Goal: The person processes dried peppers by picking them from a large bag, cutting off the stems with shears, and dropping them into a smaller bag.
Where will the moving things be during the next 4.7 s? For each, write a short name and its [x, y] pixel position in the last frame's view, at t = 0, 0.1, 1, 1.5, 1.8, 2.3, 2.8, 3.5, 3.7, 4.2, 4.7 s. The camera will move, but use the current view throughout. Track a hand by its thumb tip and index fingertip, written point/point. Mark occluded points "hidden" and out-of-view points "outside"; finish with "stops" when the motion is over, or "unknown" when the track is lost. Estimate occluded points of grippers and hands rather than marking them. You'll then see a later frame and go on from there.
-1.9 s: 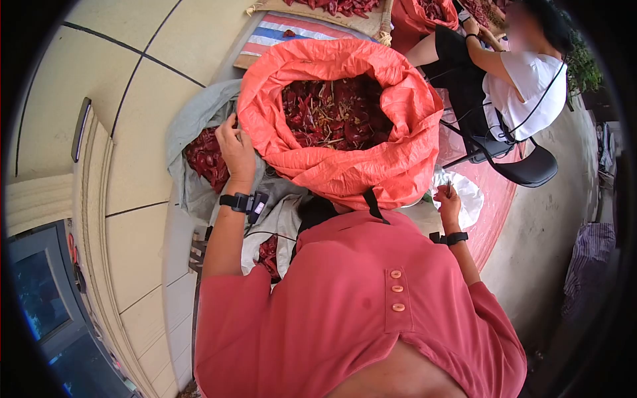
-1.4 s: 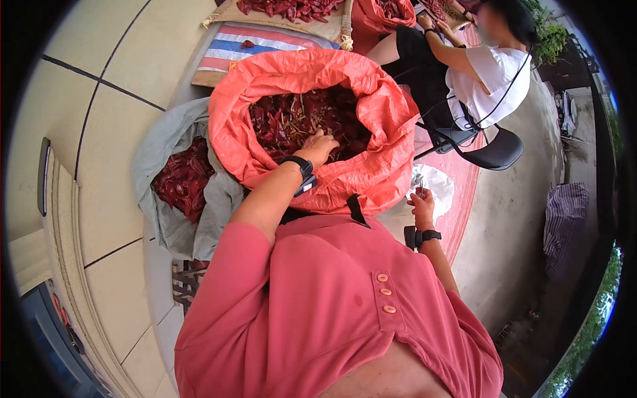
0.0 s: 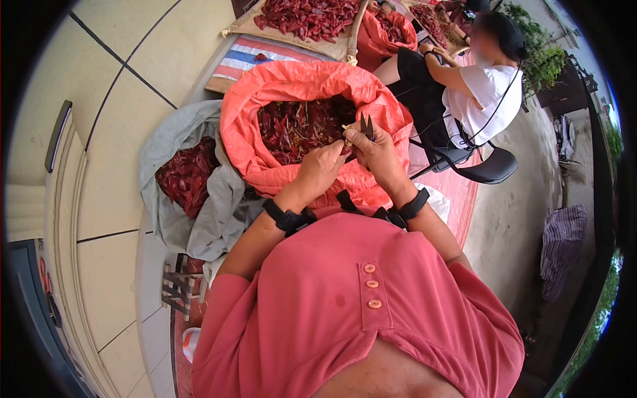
small metal shears: [367, 130] [368, 133] [431, 178] [419, 195] [415, 200] [415, 171] [359, 128] [432, 210] [428, 213] [436, 206] [401, 170]
dried red pepper: [345, 148] [348, 153] [208, 186] hidden hidden hidden hidden hidden hidden hidden hidden
pale forked pepper stalk: hidden hidden hidden hidden [302, 110] [301, 117] [322, 137] [418, 198] hidden hidden hidden
left hand: [344, 156]/[341, 145] [344, 160]/[341, 149] [212, 194]/[202, 175] [256, 143]/[260, 128] [299, 132]/[303, 120] [290, 123]/[297, 112] [299, 131]/[309, 120] [318, 126]/[315, 115] [315, 124]/[316, 115] [315, 130]/[308, 124] [316, 123]/[314, 126]
right hand: [350, 133]/[348, 136] [353, 137]/[352, 142] [423, 180]/[423, 177] [412, 197]/[412, 193] [407, 202]/[407, 199] [402, 171]/[401, 168] [341, 136]/[337, 131] [423, 204]/[423, 205] [421, 210]/[423, 209] [429, 204]/[427, 200] [393, 169]/[389, 164]

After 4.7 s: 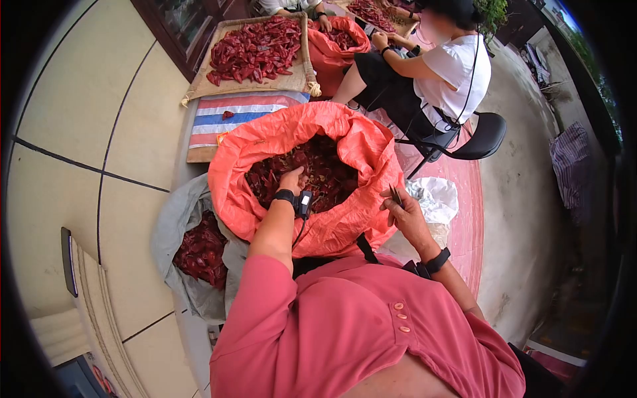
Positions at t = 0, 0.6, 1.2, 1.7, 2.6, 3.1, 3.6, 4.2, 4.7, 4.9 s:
small metal shears: [396, 197] [392, 204] [343, 180] [313, 171] [319, 179] [313, 171] [323, 177] [447, 193] [438, 220] [435, 227]
dried red pepper: hidden hidden [306, 196] [308, 215] [303, 198] [302, 197] [310, 201] hidden hidden hidden
left hand: [302, 167]/[302, 170] [302, 163]/[289, 163] [307, 201]/[313, 204] [308, 221]/[311, 222] [314, 196]/[313, 188] [309, 195]/[303, 195] [313, 204]/[307, 198] [207, 255]/[196, 247] [281, 201]/[281, 193] [279, 194]/[282, 188]
right hand: [388, 200]/[383, 195] [385, 208]/[380, 203] [334, 189]/[333, 190] [302, 179]/[304, 177] [305, 188]/[307, 187] [298, 180]/[300, 183] [312, 172]/[313, 180] [438, 189]/[438, 189] [423, 217]/[422, 219] [425, 225]/[424, 226]

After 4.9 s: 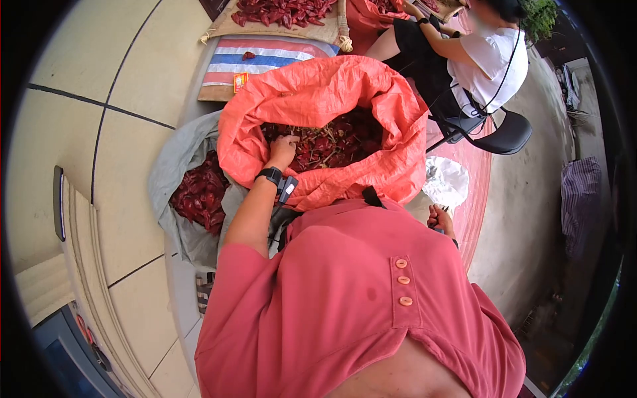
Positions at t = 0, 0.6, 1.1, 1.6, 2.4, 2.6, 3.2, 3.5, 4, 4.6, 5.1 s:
small metal shears: [445, 210] [431, 154] [362, 142] [367, 151] [449, 181] [441, 179] [371, 155] [368, 156] [361, 163] [384, 151] [365, 163]
dried red pepper: [297, 142] [304, 145] [330, 153] [341, 150] [321, 156] [323, 148] [336, 147] [338, 151] [337, 160] [334, 165] [343, 164]
left hand: [294, 142]/[297, 137] [305, 148]/[303, 143] [339, 162]/[333, 145] [351, 159]/[348, 145] [332, 160]/[332, 147] [332, 158]/[327, 133] [340, 155]/[333, 140] [339, 159]/[337, 146] [339, 162]/[341, 154] [339, 168]/[340, 158] [338, 165]/[341, 160]
right hand: [436, 205]/[434, 205] [417, 157]/[417, 151] [344, 150]/[344, 145] [354, 141]/[354, 136] [440, 177]/[443, 177] [439, 177]/[439, 182] [373, 168]/[374, 152] [369, 170]/[369, 154] [363, 176]/[367, 159] [381, 164]/[383, 152] [365, 182]/[370, 155]

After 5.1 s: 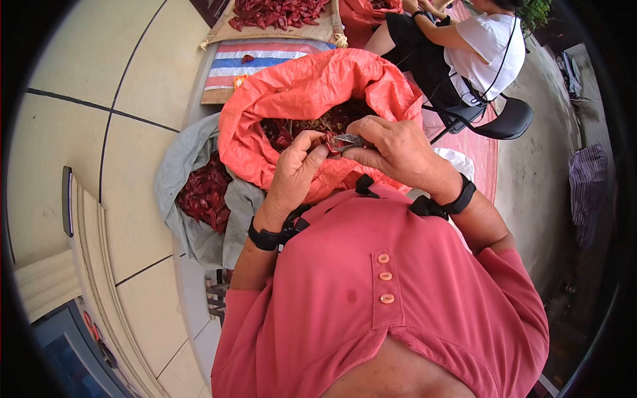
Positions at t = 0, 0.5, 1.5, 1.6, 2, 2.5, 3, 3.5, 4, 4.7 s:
small metal shears: [350, 140] [352, 144] [346, 132] [344, 133] [348, 138] [351, 142] [343, 142] [344, 154] [335, 151] [333, 133]
dried red pepper: [330, 144] [333, 150] [330, 137] [327, 137] [328, 142] [333, 154] [326, 154] [327, 162] [327, 161] [329, 149]
left hand: [325, 144]/[329, 141] [331, 152]/[335, 147] [333, 144]/[327, 127] [329, 142]/[324, 129] [321, 140]/[326, 133] [323, 147]/[329, 139] [317, 144]/[324, 136] [319, 156]/[327, 149] [318, 156]/[323, 147] [324, 147]/[326, 142]
right hand: [351, 158]/[354, 132] [351, 161]/[351, 137] [343, 145]/[350, 130] [342, 144]/[348, 130] [343, 151]/[348, 137] [346, 157]/[352, 140] [341, 160]/[348, 137] [340, 170]/[345, 150] [332, 165]/[341, 151] [333, 140]/[337, 133]

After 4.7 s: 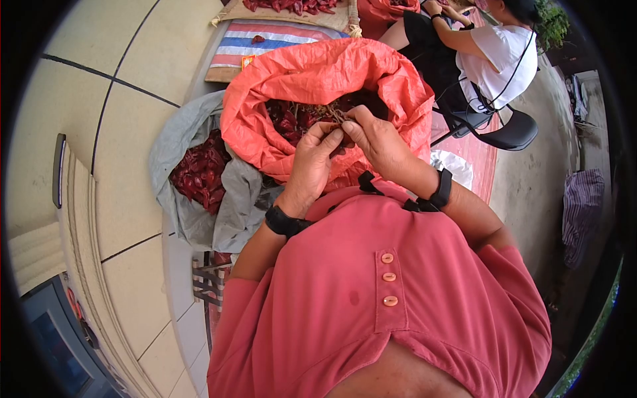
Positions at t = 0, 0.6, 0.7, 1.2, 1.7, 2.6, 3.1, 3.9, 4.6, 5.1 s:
small metal shears: [347, 118] [378, 133] [378, 133] [393, 143] [367, 128] [365, 134] [378, 122] [445, 111] [437, 158] [452, 172]
dried red pepper: hidden hidden hidden hidden [311, 131] [342, 137] [347, 140] [273, 152] hidden hidden
left hand: [336, 132]/[338, 127] [194, 165]/[180, 161] [214, 151]/[204, 140] [292, 133]/[292, 133] [301, 130]/[304, 130] [350, 148]/[351, 121] [360, 148]/[350, 149] [284, 150]/[277, 148] [298, 142]/[301, 131] [297, 143]/[293, 132]
right hand: [347, 125]/[351, 119] [370, 136]/[366, 137] [370, 136]/[366, 137] [386, 146]/[381, 145] [354, 137]/[353, 128] [353, 142]/[358, 130] [359, 130]/[363, 134] [431, 104]/[427, 109] [430, 165]/[430, 163] [444, 167]/[443, 166]

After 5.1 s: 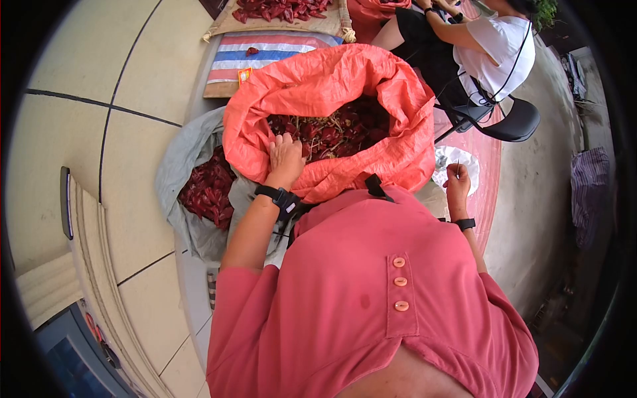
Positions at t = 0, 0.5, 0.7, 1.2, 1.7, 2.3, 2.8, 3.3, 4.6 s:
small metal shears: [458, 172] [374, 119] [364, 121] [373, 129] [367, 127] [437, 106] [461, 160] [449, 171] [369, 134]
dried red pepper: [303, 150] [331, 135] [341, 139] [347, 144] [341, 153] [300, 155] hidden hidden hidden
left hand: [302, 157]/[297, 146] [340, 140]/[332, 128] [351, 143]/[338, 128] [356, 149]/[359, 152] [350, 160]/[352, 160] [309, 157]/[306, 147] [224, 180]/[215, 167] [311, 146]/[310, 142] [326, 158]/[329, 153]
right hand: [450, 168]/[449, 167] [357, 134]/[354, 125] [346, 131]/[341, 128] [349, 134]/[350, 131] [349, 131]/[352, 142] [419, 96]/[415, 96] [448, 158]/[449, 154] [443, 173]/[439, 165] [349, 144]/[343, 142]

